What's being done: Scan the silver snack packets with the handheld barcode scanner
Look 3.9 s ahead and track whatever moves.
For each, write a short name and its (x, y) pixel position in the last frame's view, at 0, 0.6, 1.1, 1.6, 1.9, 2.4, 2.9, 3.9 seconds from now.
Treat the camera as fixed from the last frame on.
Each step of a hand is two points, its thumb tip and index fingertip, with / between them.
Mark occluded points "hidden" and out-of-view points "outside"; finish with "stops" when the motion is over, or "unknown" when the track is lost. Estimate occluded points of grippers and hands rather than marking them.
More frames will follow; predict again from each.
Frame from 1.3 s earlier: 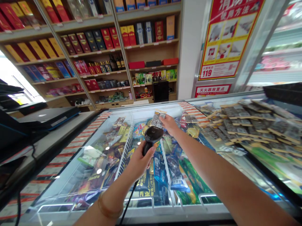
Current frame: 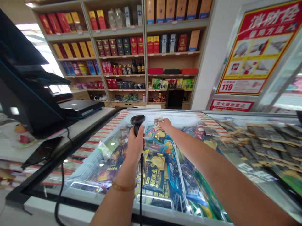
black handheld barcode scanner: (137, 122) (151, 126) (167, 132) (175, 136) (176, 136) (180, 139) (179, 139) (113, 120)
silver snack packet: (158, 124) (176, 124) (190, 129) (181, 127) (183, 121) (182, 123) (182, 123) (149, 122)
left hand: (144, 125)/(141, 130) (157, 129)/(153, 135) (172, 139)/(167, 144) (180, 146)/(173, 148) (181, 146)/(174, 149) (185, 150)/(177, 154) (184, 149)/(176, 154) (118, 124)/(116, 129)
right hand: (158, 124)/(158, 121) (175, 125)/(174, 122) (192, 126)/(192, 123) (178, 130)/(183, 128) (179, 124)/(181, 120) (182, 119)/(179, 119) (182, 119)/(179, 120) (151, 120)/(152, 120)

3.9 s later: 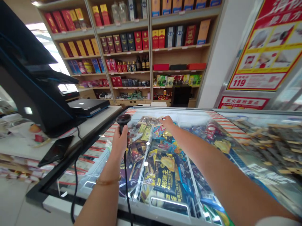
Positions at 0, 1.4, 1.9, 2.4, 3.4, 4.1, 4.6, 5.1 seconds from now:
black handheld barcode scanner: (123, 121) (185, 129) (183, 129) (184, 130) (206, 140) (202, 139) (137, 114) (130, 116)
silver snack packet: hidden hidden hidden (195, 130) (200, 124) (199, 125) (172, 119) (161, 119)
left hand: (128, 125)/(126, 130) (191, 137)/(185, 143) (189, 137)/(184, 143) (190, 137)/(183, 141) (212, 152)/(202, 156) (207, 148)/(197, 151) (143, 119)/(141, 126) (139, 119)/(137, 126)

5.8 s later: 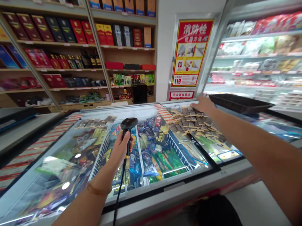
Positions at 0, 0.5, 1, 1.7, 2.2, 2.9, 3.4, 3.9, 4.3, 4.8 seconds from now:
black handheld barcode scanner: (128, 125) (124, 126) (121, 125) (127, 126) (135, 128) (136, 129) (68, 120) (45, 127) (101, 121) (123, 124)
silver snack packet: hidden (179, 96) (163, 105) (142, 116) (142, 116) (141, 116) (119, 118) (88, 124) hidden hidden
left hand: (131, 131)/(130, 137) (126, 130)/(126, 136) (124, 129)/(124, 135) (130, 132)/(128, 137) (135, 136)/(134, 140) (136, 137)/(135, 142) (72, 125)/(72, 129) (58, 129)/(59, 134) (101, 122)/(105, 128) (123, 128)/(123, 135)
right hand: (191, 104)/(193, 103) (182, 99)/(181, 99) unknown

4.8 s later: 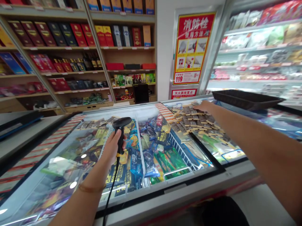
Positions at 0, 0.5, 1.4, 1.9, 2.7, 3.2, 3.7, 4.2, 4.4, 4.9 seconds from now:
black handheld barcode scanner: (121, 125) (125, 126) (134, 130) (107, 124) (88, 122) (130, 124) (132, 127) (139, 129) (141, 130) (144, 130)
silver snack packet: hidden (167, 100) (142, 117) (134, 121) hidden hidden hidden hidden hidden hidden
silver snack packet: hidden hidden hidden hidden hidden hidden (174, 107) (149, 118) stops
left hand: (121, 129)/(122, 136) (127, 131)/(127, 137) (134, 137)/(133, 142) (111, 125)/(111, 132) (93, 121)/(94, 128) (133, 127)/(131, 132) (136, 131)/(134, 137) (141, 135)/(139, 140) (143, 136)/(140, 142) (145, 137)/(142, 142)

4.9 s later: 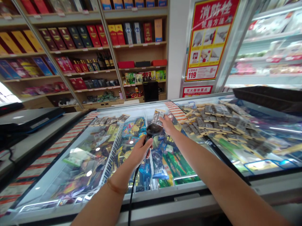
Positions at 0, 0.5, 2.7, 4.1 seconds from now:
black handheld barcode scanner: (153, 131) (118, 121) (142, 125) (147, 128)
silver snack packet: hidden hidden (190, 98) (159, 116)
left hand: (154, 138)/(151, 142) (122, 122)/(122, 129) (146, 130)/(144, 135) (151, 133)/(148, 138)
right hand: (157, 116)/(157, 115) (152, 118)/(153, 117) (180, 105)/(185, 100) (157, 114)/(158, 116)

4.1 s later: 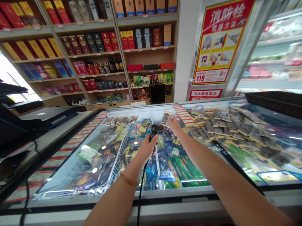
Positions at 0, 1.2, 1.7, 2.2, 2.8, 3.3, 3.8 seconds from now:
black handheld barcode scanner: (156, 129) (118, 124) (156, 125) (157, 128) (161, 129) (166, 131) (165, 131)
silver snack packet: hidden hidden hidden (211, 106) (171, 119) stops
left hand: (160, 134)/(156, 139) (122, 125)/(122, 131) (161, 129)/(157, 133) (161, 133)/(158, 137) (164, 135)/(160, 140) (167, 137)/(163, 143) (167, 136)/(163, 142)
right hand: (166, 117)/(166, 118) (150, 118)/(150, 114) (215, 110)/(224, 108) (207, 106)/(209, 106) (170, 118)/(169, 118) stops

